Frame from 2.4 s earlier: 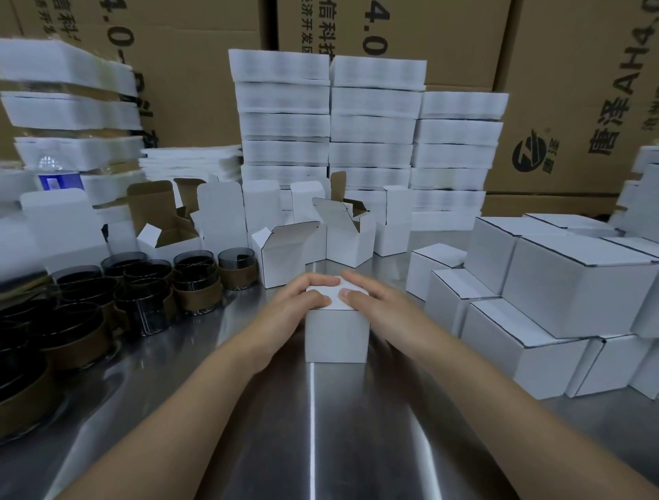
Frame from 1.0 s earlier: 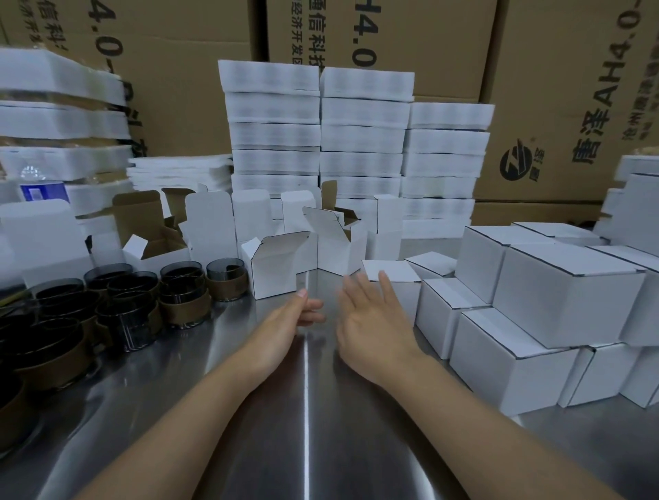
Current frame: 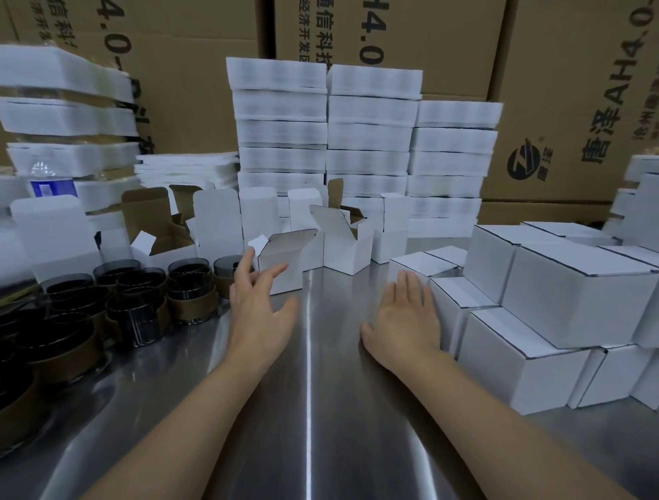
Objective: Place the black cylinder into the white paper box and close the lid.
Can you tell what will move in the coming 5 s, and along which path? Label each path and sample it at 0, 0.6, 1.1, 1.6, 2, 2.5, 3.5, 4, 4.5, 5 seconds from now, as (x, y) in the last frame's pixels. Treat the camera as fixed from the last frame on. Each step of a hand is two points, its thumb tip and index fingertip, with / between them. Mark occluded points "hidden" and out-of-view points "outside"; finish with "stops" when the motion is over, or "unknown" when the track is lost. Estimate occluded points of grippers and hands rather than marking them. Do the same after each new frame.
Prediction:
small white paper box: (281, 266) (281, 266) (272, 262) (320, 295) (331, 320) (325, 332) (334, 337) stops
black cylinder with brown sleeve: (14, 407) (14, 407) (14, 407) (14, 407) (14, 407) (14, 407) (14, 407) (14, 407) (17, 410) (70, 389)
left hand: (291, 294)/(288, 260) (299, 302)/(302, 282) (289, 284)/(295, 286) (288, 287)/(281, 269) (313, 291)/(315, 266) (329, 294)/(305, 255) (326, 294)/(314, 261) (305, 278)/(278, 250) (72, 313)/(7, 301) (93, 316)/(18, 319)
right hand: (367, 309)/(395, 272) (321, 298)/(336, 245) (291, 273)/(293, 241) (388, 263)/(392, 236) (392, 246)/(394, 237) (321, 286)/(333, 243) (339, 292)/(332, 250) (333, 283)/(344, 250) (333, 285)/(341, 253) (332, 286)/(340, 256)

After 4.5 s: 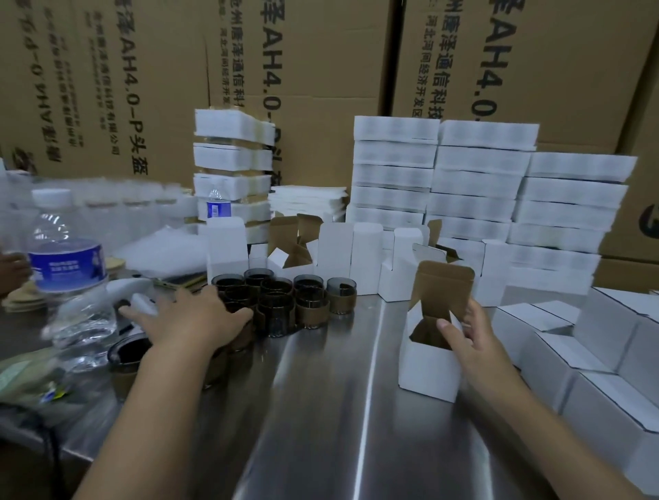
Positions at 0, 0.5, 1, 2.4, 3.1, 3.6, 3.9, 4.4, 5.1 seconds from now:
black cylinder with brown sleeve: (312, 307) (312, 307) (336, 312) (376, 323) (416, 259) (447, 293) (444, 301) (426, 300) (430, 322)
black cylinder with brown sleeve: (276, 313) (276, 313) (305, 302) (341, 309) stops
black cylinder with brown sleeve: (204, 363) (227, 358) (316, 362) hidden hidden (379, 336) stops
black cylinder with brown sleeve: (134, 366) (164, 361) (262, 355) (327, 332) stops
left hand: (249, 303)/(211, 288) (255, 308)/(208, 301) (339, 317)/(298, 300) (382, 322)/(392, 314) (419, 273)/(414, 241) (447, 304)/(450, 276) (446, 305)/(444, 277) (427, 299)/(429, 271) (440, 333)/(462, 319)
right hand: (437, 319)/(447, 293) (436, 320)/(446, 295) (435, 321)/(447, 295) (435, 316)/(472, 280) (467, 304)/(469, 312) (486, 300)/(475, 313) (485, 299)/(473, 309) (433, 338)/(454, 290) (453, 333)/(460, 289)

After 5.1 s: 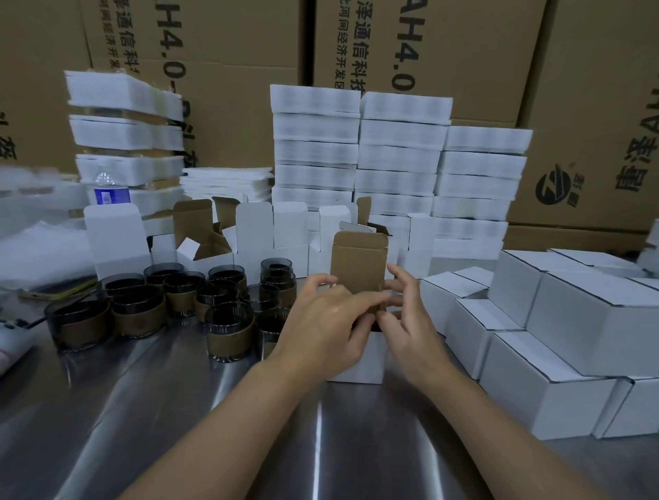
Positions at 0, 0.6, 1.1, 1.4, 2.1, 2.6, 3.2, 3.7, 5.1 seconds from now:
black cylinder with brown sleeve: (355, 302) (360, 322) hidden hidden hidden hidden hidden hidden hidden
left hand: (363, 313)/(385, 296) (334, 302)/(330, 259) (341, 312)/(344, 277) (339, 314)/(347, 295) (339, 316)/(353, 311) (356, 319)/(376, 292) (364, 339)/(375, 290) (367, 346)/(375, 287) (342, 301)/(370, 292)
right hand: (377, 311)/(381, 264) (373, 302)/(370, 283) (369, 318)/(356, 292) (370, 318)/(360, 297) (364, 313)/(361, 308) (361, 342)/(349, 307) (362, 343)/(352, 303) (364, 346)/(349, 302) (374, 306)/(352, 304)

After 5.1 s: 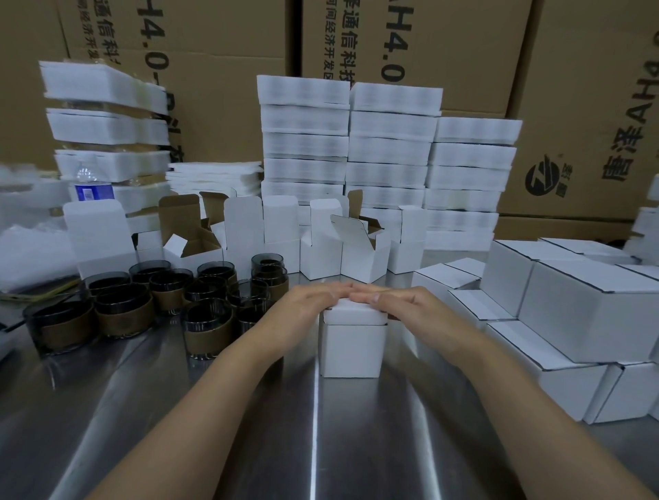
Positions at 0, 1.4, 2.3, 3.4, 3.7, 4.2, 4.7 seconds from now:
small white paper box: (352, 341) (355, 343) (353, 327) (432, 290) (441, 289) stops
small white paper box: (364, 255) (364, 255) (364, 255) (364, 255) (364, 255) (364, 255) (352, 247)
left hand: (334, 295)/(362, 285) (344, 313)/(363, 295) (339, 285)/(362, 279) (355, 335)/(371, 304) (352, 322)/(366, 298) (352, 335)/(365, 302) (347, 328)/(360, 298)
right hand: (367, 299)/(344, 298) (363, 314)/(346, 300) (332, 314)/(361, 301) (380, 315)/(406, 279) (382, 315)/(409, 274) (360, 299)/(360, 261) (335, 265)/(344, 241)

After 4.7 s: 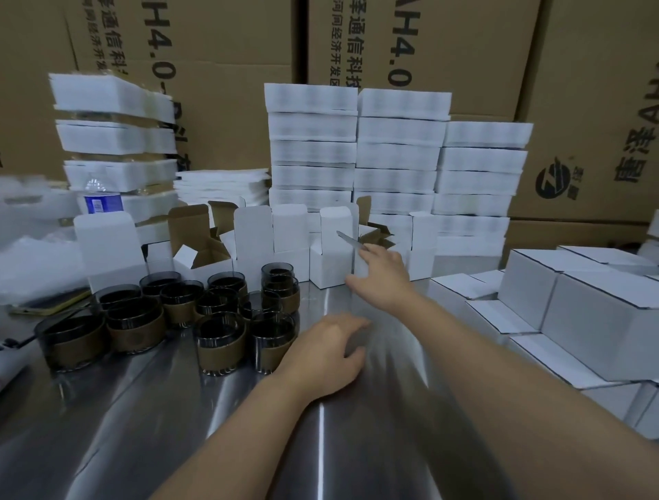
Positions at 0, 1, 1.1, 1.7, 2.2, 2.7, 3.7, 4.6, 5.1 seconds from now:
small white paper box: (373, 263) (375, 322) (375, 321) (371, 326) stops
black cylinder with brown sleeve: (258, 306) (258, 306) (258, 306) (258, 306) (258, 306) (258, 306) (268, 303) (289, 313) (302, 278)
left hand: (363, 342)/(374, 310) (366, 335)/(342, 276) (363, 335)/(339, 277) (343, 322)/(350, 305) (363, 342)/(325, 284) (344, 316)/(342, 322) (318, 328)/(295, 328) (300, 313)/(303, 304) (318, 282)/(312, 270)
right hand: (348, 275)/(356, 250) (420, 270)/(402, 257) (433, 276)/(418, 264) (396, 328)/(381, 305) (369, 334)/(387, 290) (368, 331)/(394, 283) (371, 329)/(389, 288) (368, 328)/(387, 289) (376, 313)/(395, 277)

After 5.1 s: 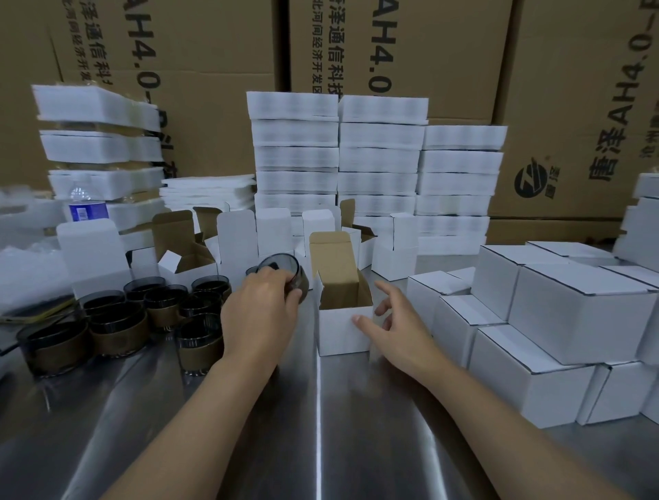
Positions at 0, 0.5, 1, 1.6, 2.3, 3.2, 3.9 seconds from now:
small white paper box: (345, 323) (346, 333) (343, 322) (351, 334) stops
black cylinder with brown sleeve: (282, 278) (348, 273) (387, 272) (359, 287) (354, 291) (351, 312) (353, 316)
left hand: (296, 281)/(291, 270) (352, 295)/(352, 283) (345, 319)/(292, 264) (358, 340)/(326, 293) (362, 335)/(312, 274) (361, 335)/(318, 277) (316, 286)/(327, 287)
right hand: (354, 310)/(373, 275) (336, 307)/(369, 239) (360, 287)/(403, 238) (334, 307)/(366, 251) (342, 301)/(357, 301) (338, 315)/(343, 333) (376, 292)/(376, 285)

